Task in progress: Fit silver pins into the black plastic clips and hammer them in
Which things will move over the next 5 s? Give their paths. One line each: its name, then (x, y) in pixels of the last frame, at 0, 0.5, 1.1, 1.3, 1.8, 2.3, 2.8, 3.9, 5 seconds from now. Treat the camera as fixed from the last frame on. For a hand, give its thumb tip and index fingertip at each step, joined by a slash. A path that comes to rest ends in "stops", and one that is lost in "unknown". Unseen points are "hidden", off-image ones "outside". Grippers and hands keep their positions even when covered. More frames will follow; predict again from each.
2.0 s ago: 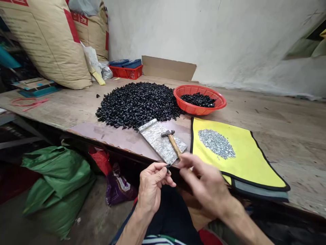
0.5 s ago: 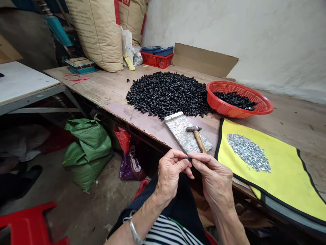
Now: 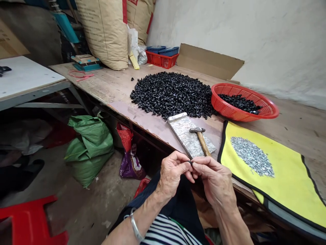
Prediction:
wooden-handled hammer: (207, 152) (207, 152) (208, 152) (207, 152) (209, 156) (212, 157) (210, 162) (214, 170) (220, 162)
metal anvil plate: (190, 136) (190, 136) (190, 136) (190, 136) (190, 136) (190, 136) (190, 140) (192, 143) (204, 139)
black plastic clip: (191, 163) (194, 164) (186, 151) (186, 151) (189, 151) (184, 134) (184, 136) (183, 130) (195, 126)
left hand: (193, 163)/(190, 163) (197, 165)/(194, 165) (188, 150)/(183, 150) (188, 149)/(182, 150) (191, 151)/(187, 152) (184, 134)/(181, 135) (185, 136)/(182, 136) (183, 131)/(184, 134) (194, 127)/(193, 127)
right hand: (194, 163)/(195, 162) (197, 164)/(199, 164) (208, 153)/(209, 154) (207, 151)/(211, 150) (206, 162)/(207, 160) (203, 141)/(200, 141) (204, 146)/(203, 148) (210, 160)/(209, 156) (217, 166)/(219, 151)

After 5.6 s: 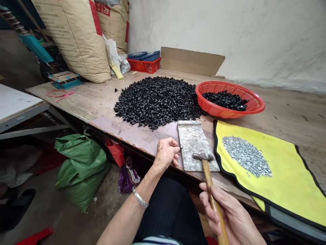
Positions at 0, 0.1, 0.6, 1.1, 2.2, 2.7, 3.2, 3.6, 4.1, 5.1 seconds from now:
wooden-handled hammer: (210, 184) (210, 185) (204, 163) (204, 162) (213, 160) (209, 166) (206, 169) stops
black plastic clip: (181, 148) (181, 150) (180, 148) (180, 148) (180, 148) (179, 150) (186, 170) (180, 176) (181, 175) hidden
left hand: (180, 149)/(178, 148) (180, 149)/(178, 148) (179, 149)/(178, 148) (179, 150)/(178, 148) (179, 150)/(179, 149) (179, 151)/(178, 152) (184, 172)/(181, 174) (179, 176)/(175, 177) (180, 174)/(176, 174) (174, 168)/(173, 170)
right hand: (209, 186)/(201, 185) (207, 186)/(201, 186) (205, 168)/(203, 161) (206, 169)/(204, 162) (207, 169)/(208, 154) (209, 165)/(206, 163) (189, 179)/(186, 174) (186, 183)/(182, 181) (187, 172)/(182, 178) (233, 110)/(231, 116)

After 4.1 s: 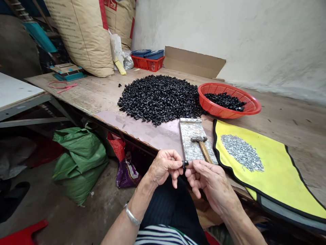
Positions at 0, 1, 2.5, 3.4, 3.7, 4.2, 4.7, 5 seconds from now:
black plastic clip: hidden hidden (175, 145) (197, 162) (195, 161) (195, 164) (193, 165) (192, 166)
left hand: (185, 163)/(180, 164) (178, 159)/(177, 161) (176, 144)/(173, 144) (202, 164)/(195, 161) (201, 165)/(195, 162) (200, 167)/(195, 165) (197, 168)/(193, 165) (196, 167)/(192, 167)
right hand: (192, 160)/(186, 168) (234, 108)/(231, 114) (249, 147)/(246, 151) (203, 158)/(201, 162) (202, 160)/(201, 164) (197, 163)/(197, 163) (197, 165)/(198, 165) (195, 165)/(197, 165)

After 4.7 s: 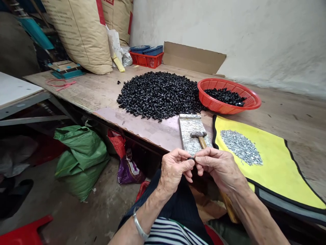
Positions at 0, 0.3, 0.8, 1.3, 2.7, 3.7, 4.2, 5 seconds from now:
wooden-handled hammer: (204, 146) (204, 146) (204, 146) (204, 146) (217, 172) (213, 167) (208, 152) (204, 152)
black plastic clip: (192, 159) (191, 159) (190, 159) (192, 160) (185, 138) stops
left hand: (196, 161)/(192, 159) (195, 160)/(191, 161) (194, 162)/(191, 160) (195, 161)/(193, 159) (186, 138)/(182, 137) (182, 139)/(181, 138) stops
right hand: (196, 159)/(197, 158) (194, 159)/(196, 159) (193, 159)/(196, 161) (194, 159)/(197, 159) (210, 163)/(207, 165) (208, 159)/(203, 164) (207, 159)/(207, 163) (207, 157)/(207, 160)

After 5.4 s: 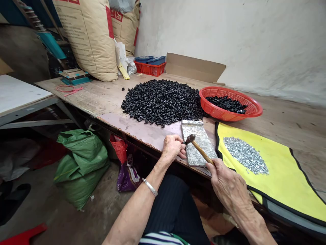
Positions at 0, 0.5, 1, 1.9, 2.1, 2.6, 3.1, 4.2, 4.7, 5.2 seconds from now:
wooden-handled hammer: (208, 159) (214, 160) (211, 165) (200, 148) (200, 148) (200, 148) (200, 148) (210, 147) (211, 155) (204, 145)
black plastic clip: (185, 144) (185, 143) (178, 138) (174, 150) (180, 153) (187, 157) (192, 167) (187, 142) stops
left hand: (186, 146)/(183, 144) (186, 145)/(183, 143) (180, 139)/(175, 139) (177, 152)/(173, 152) (183, 156)/(180, 156) (189, 160)/(188, 161) (194, 168)/(193, 169) (189, 142)/(186, 143) stops
right hand: (210, 163)/(210, 167) (213, 161)/(208, 155) (211, 163)/(211, 162) (187, 148)/(186, 154) (187, 150)/(186, 153) (189, 156)/(191, 158) (194, 167)/(197, 169) (207, 158)/(211, 160) (209, 162)/(208, 168) (204, 156)/(202, 155)

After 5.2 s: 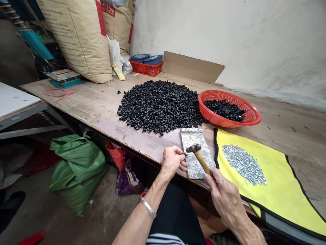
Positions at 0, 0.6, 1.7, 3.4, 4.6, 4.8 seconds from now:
wooden-handled hammer: (208, 171) (216, 166) (209, 167) (211, 169) (209, 172) (209, 172)
black plastic clip: (185, 154) (185, 154) (185, 154) (182, 156) (179, 171) (184, 175)
left hand: (188, 156)/(184, 155) (186, 157)/(184, 155) (184, 157)/(184, 156) (182, 159)/(180, 159) (179, 170)/(175, 172) (184, 176)/(181, 177)
right hand: (206, 173)/(204, 170) (212, 172)/(210, 162) (212, 172)/(211, 166) (211, 168)/(210, 170) (184, 177)/(181, 172) (187, 172)/(186, 179)

